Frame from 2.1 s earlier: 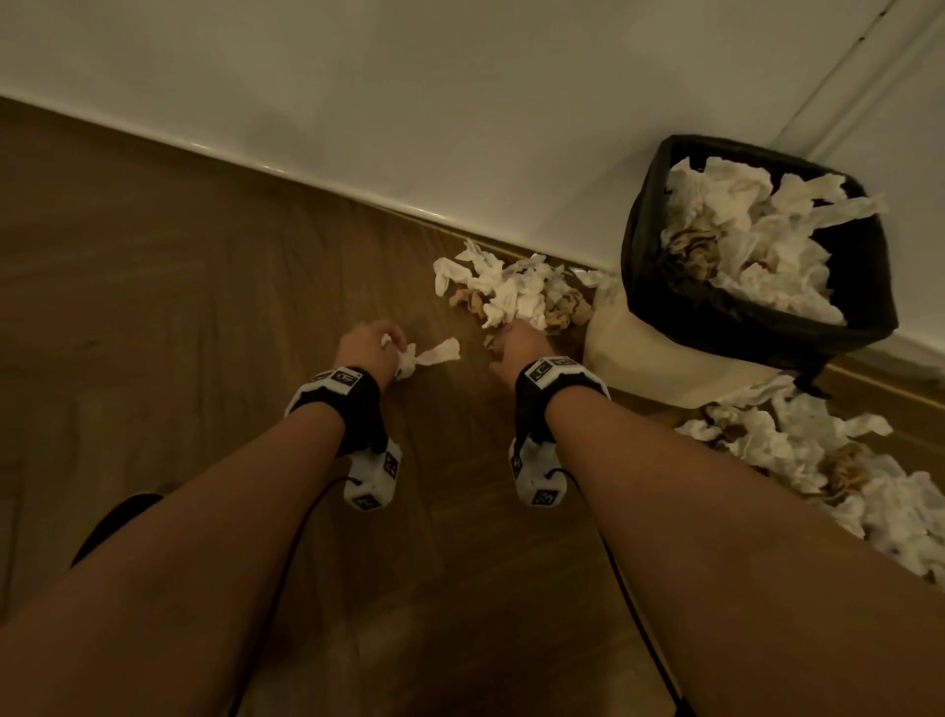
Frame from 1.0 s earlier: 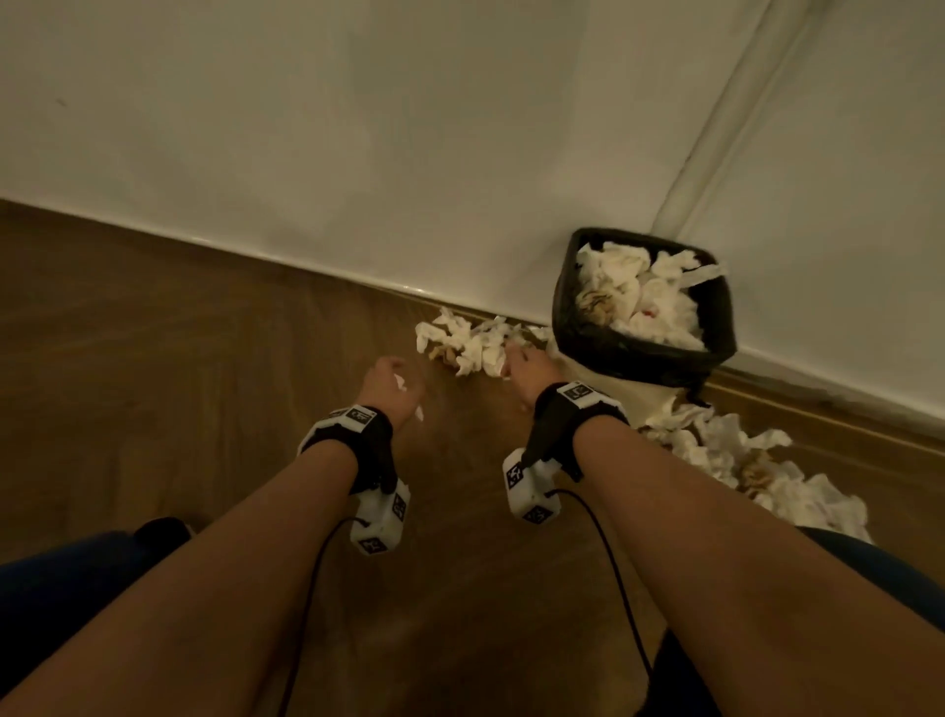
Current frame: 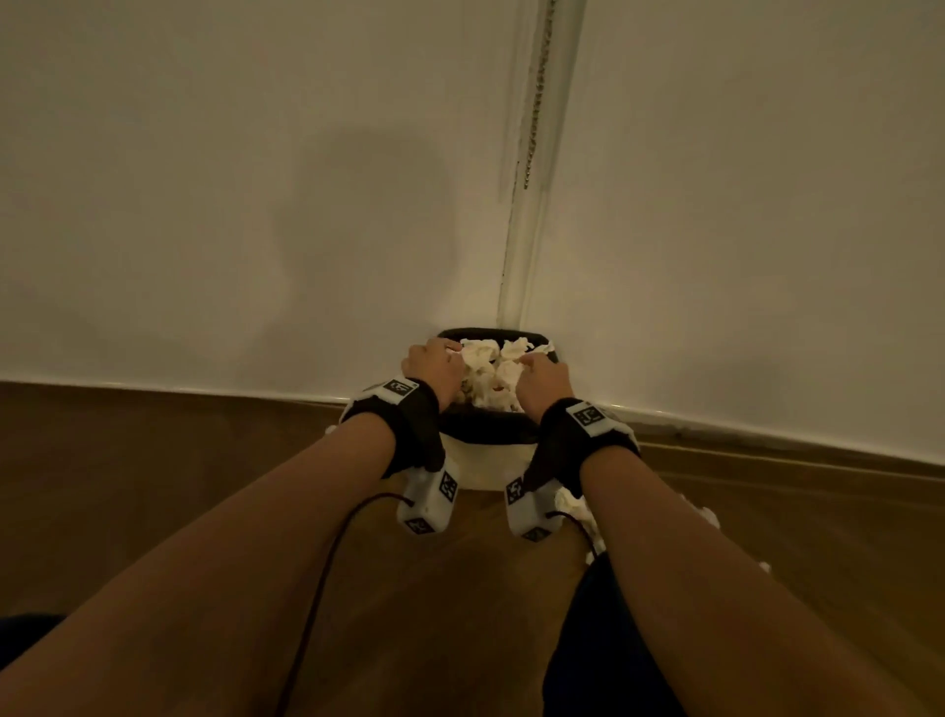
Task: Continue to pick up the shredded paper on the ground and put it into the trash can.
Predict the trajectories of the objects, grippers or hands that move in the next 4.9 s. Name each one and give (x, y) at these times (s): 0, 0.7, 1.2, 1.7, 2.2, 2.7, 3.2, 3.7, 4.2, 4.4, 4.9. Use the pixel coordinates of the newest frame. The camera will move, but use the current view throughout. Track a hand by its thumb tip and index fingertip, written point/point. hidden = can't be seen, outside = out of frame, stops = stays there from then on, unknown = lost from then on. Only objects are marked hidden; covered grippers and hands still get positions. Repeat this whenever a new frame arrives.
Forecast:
crumpled white tissue piece: hidden hidden hidden hidden hidden (354, 430) (356, 453) (344, 455) (318, 465) (309, 449) (373, 383)
crumpled brown paper: (411, 431) (411, 431) (411, 431) (411, 431) (411, 431) (411, 431) (406, 447) (399, 465) (393, 484) (385, 464) (419, 374)
left hand: (447, 353)/(452, 348) (469, 393)/(476, 390) (486, 419)/(482, 406) (406, 369)/(416, 367) (349, 445)/(351, 445) (354, 441)/(338, 414) (345, 455)/(337, 454) (324, 459)/(329, 455) (319, 477)/(311, 473) (326, 446)/(306, 460) (364, 391)/(378, 372)
right hand: (527, 371)/(522, 358) (501, 394)/(507, 385) (495, 444)/(499, 391) (458, 357)/(461, 345) (389, 447)/(395, 438) (402, 454)/(419, 415) (402, 459)/(409, 446) (407, 473)/(414, 449) (397, 488)/(397, 474) (393, 465)/(392, 451) (434, 375)/(428, 353)

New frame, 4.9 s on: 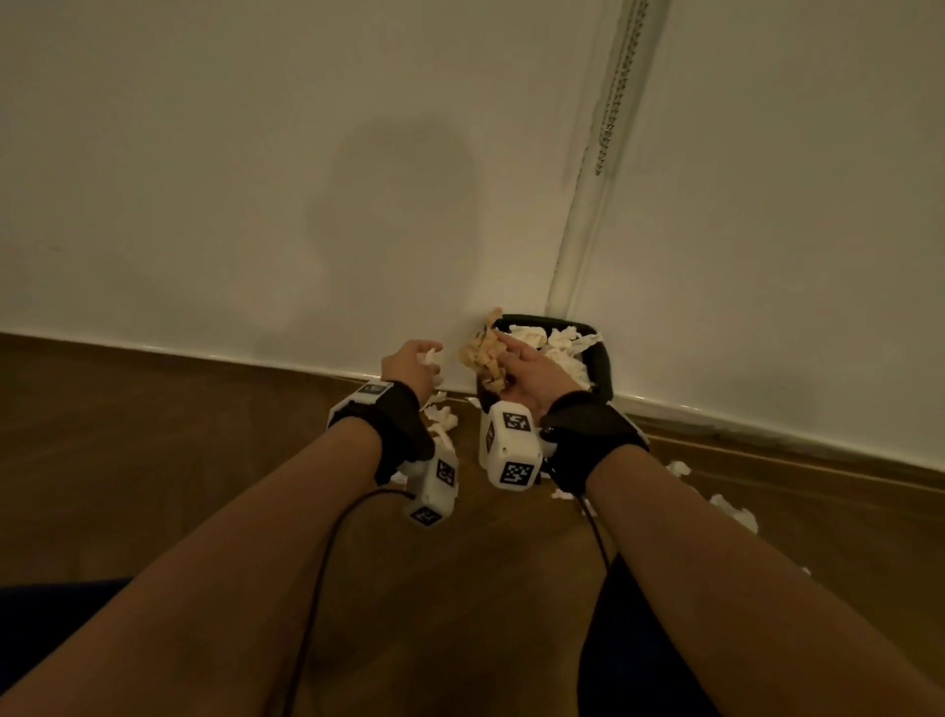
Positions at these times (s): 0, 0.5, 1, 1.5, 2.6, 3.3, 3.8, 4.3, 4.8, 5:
crumpled white tissue piece: (431, 361) (525, 346) (525, 345) hidden hidden hidden hidden hidden hidden hidden
crumpled brown paper: (486, 352) (594, 341) (607, 350) (580, 368) hidden (580, 388) stops
small white tissue scrap: hidden hidden hidden hidden hidden (451, 483) (415, 492) (384, 502) (349, 513) (350, 518)
large white tissue wad: (419, 446) (419, 446) (419, 446) (419, 446) (419, 446) (419, 446) (419, 446) (419, 446) (401, 465) (403, 466)
left hand: (423, 368)/(436, 351) (526, 350)/(511, 343) (523, 360)/(528, 352) (547, 388)/(538, 390) (516, 381)/(526, 371) (451, 493)/(447, 455) (424, 512)/(436, 490) (379, 504)/(384, 502) (341, 511)/(350, 488) (335, 517)/(349, 493)
right hand: (496, 355)/(488, 334) (591, 352)/(589, 334) (609, 355)/(609, 344) (582, 362)/(580, 350) (554, 382)/(564, 385) (459, 340)/(450, 351) (437, 389)/(425, 404) (444, 439)/(437, 437) (390, 511)/(392, 462) (391, 524)/(389, 480)

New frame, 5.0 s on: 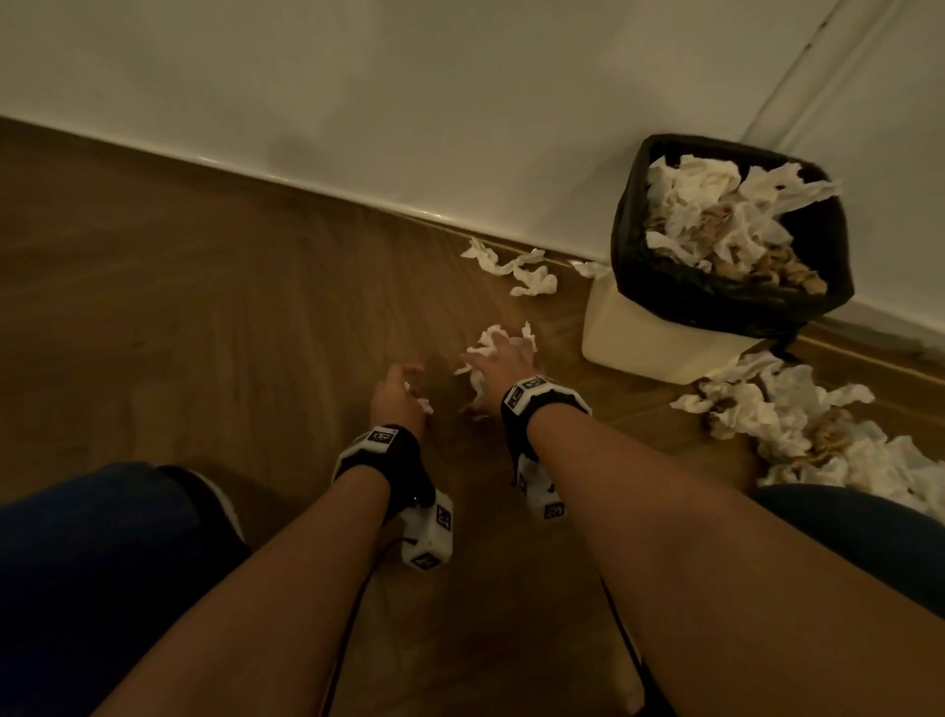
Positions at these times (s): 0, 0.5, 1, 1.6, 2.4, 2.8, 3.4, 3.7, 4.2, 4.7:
small white tissue scrap: (419, 401) (420, 382) (569, 221) (799, 165) hidden hidden hidden hidden hidden hidden
large white tissue wad: (492, 352) (512, 369) (834, 179) hidden hidden hidden hidden hidden hidden hidden
left hand: (401, 396)/(418, 370) (424, 400)/(416, 374) (584, 215)/(567, 228) (786, 165)/(803, 156) (768, 211)/(737, 215) (686, 125)/(677, 164) (476, 236)/(481, 230) (466, 279)/(471, 263) (516, 284)/(512, 249) (504, 276)/(500, 269)
right hand: (466, 411)/(465, 357) (501, 358)/(493, 362) (670, 181)/(668, 177) (942, 190)/(892, 191) (788, 204)/(791, 195) (841, 147)/(817, 180) (554, 182)/(540, 187) (525, 308)/(526, 290) (510, 290)/(554, 258) (534, 269)/(541, 268)

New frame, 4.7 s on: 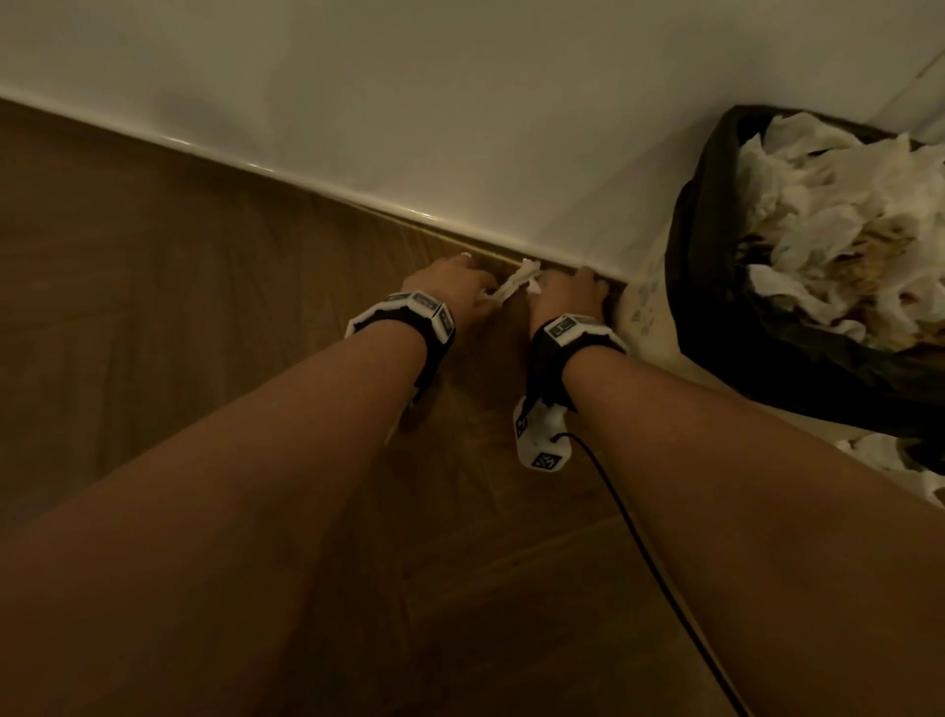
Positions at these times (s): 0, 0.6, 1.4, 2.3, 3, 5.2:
twisted white tissue strip: (511, 282) (482, 303) (837, 140) hidden hidden hidden
small white tissue wad: (534, 285) (643, 266) outside hidden hidden hidden
left hand: (498, 298)/(492, 286) (466, 308)/(482, 293) (899, 130)/(874, 114) outside outside outside
right hand: (538, 289)/(545, 287) (542, 331)/(527, 323) outside outside outside outside

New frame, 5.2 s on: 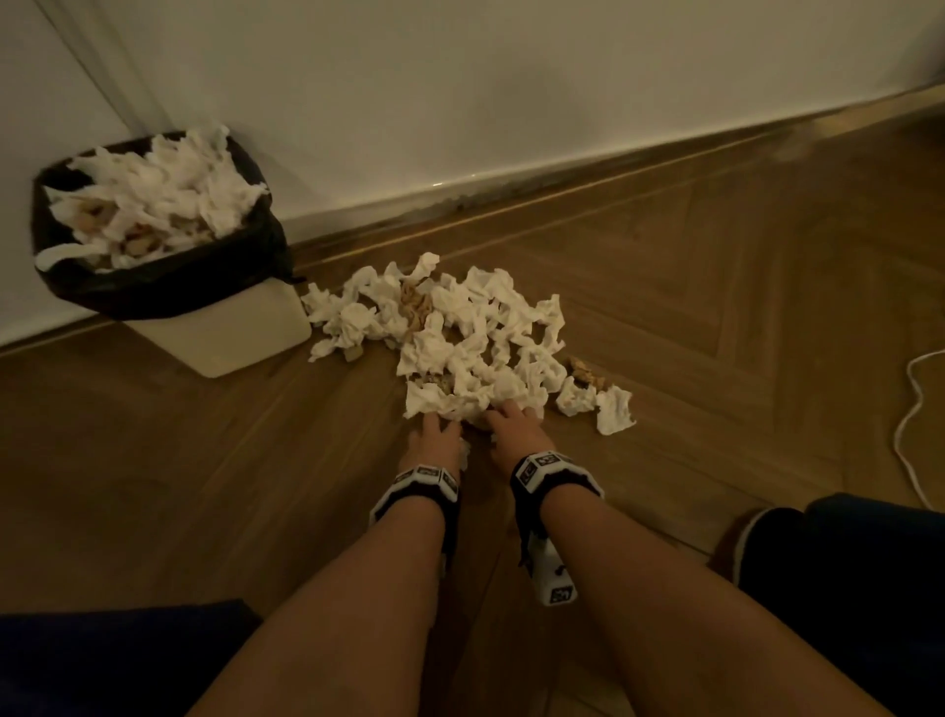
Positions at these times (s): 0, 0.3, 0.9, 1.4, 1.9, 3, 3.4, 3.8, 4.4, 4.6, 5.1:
crumpled white tissue clump: (430, 399) (417, 405) (425, 409) (412, 403) (362, 297) (80, 172) (75, 198) hidden hidden hidden hidden
left hand: (456, 462)/(454, 424) (444, 449)/(443, 435) (406, 388)/(408, 413) (417, 416)/(425, 389) (337, 312)/(347, 303) (33, 179)/(54, 171) (85, 236)/(126, 234) (124, 262)/(139, 246) (111, 260)/(123, 249) (111, 236)/(118, 221) (397, 381)/(396, 353)
right hand: (497, 440)/(482, 417) (490, 442)/(482, 432) (522, 407)/(521, 431) (516, 411)/(510, 411) (514, 318)/(498, 306) (167, 181)/(199, 178) (203, 210)/(214, 211) (198, 228)/(212, 214) (199, 279)/(179, 246) (253, 261)/(218, 217) (540, 360)/(519, 347)

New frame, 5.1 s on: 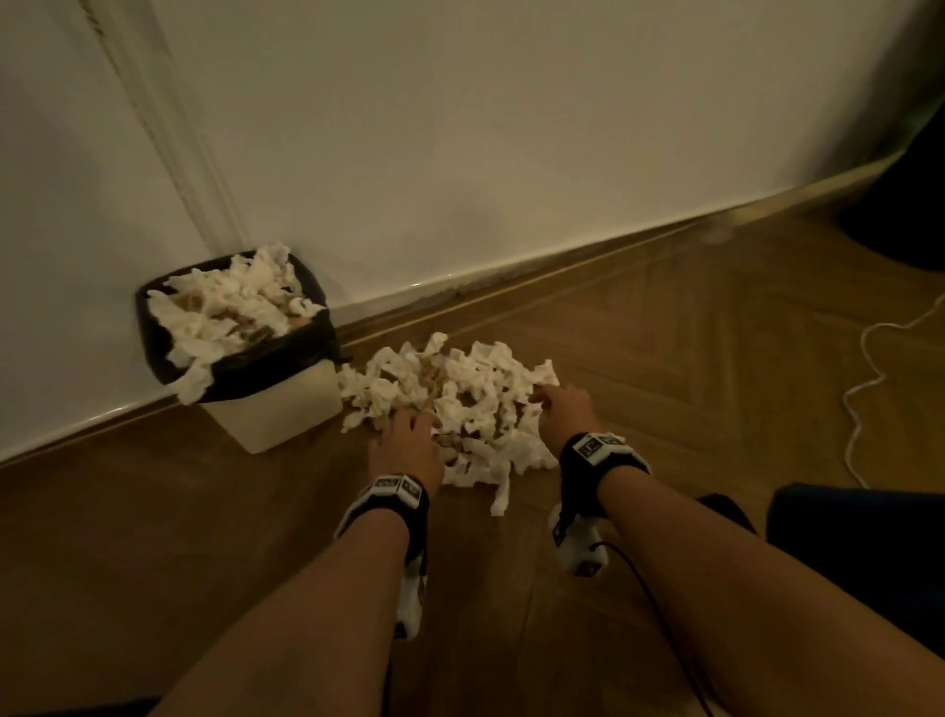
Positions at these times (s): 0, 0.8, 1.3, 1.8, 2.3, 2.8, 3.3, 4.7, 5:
flat white tissue piece: hidden (467, 490) (450, 479) (443, 484) (447, 473) (379, 409) (206, 230) hidden hidden
long white tissue shred: (499, 485) (499, 485) (481, 485) (493, 477) (511, 511) (503, 458) (335, 304) (309, 336) (309, 336)
left hand: (434, 437)/(429, 415) (462, 493)/(455, 497) (437, 479)/(445, 465) (430, 486)/(434, 470) (455, 475)/(441, 463) (377, 411)/(396, 412) (237, 260)/(228, 236) (432, 331)/(434, 327) (419, 417)/(419, 404)
right hand: (549, 410)/(530, 402) (540, 463)/(536, 463) (492, 525)/(475, 468) (524, 491)/(507, 470) (521, 491)/(526, 487) (513, 453)/(494, 453) (330, 302)/(331, 293) (430, 327)/(430, 323) (466, 390)/(463, 375)

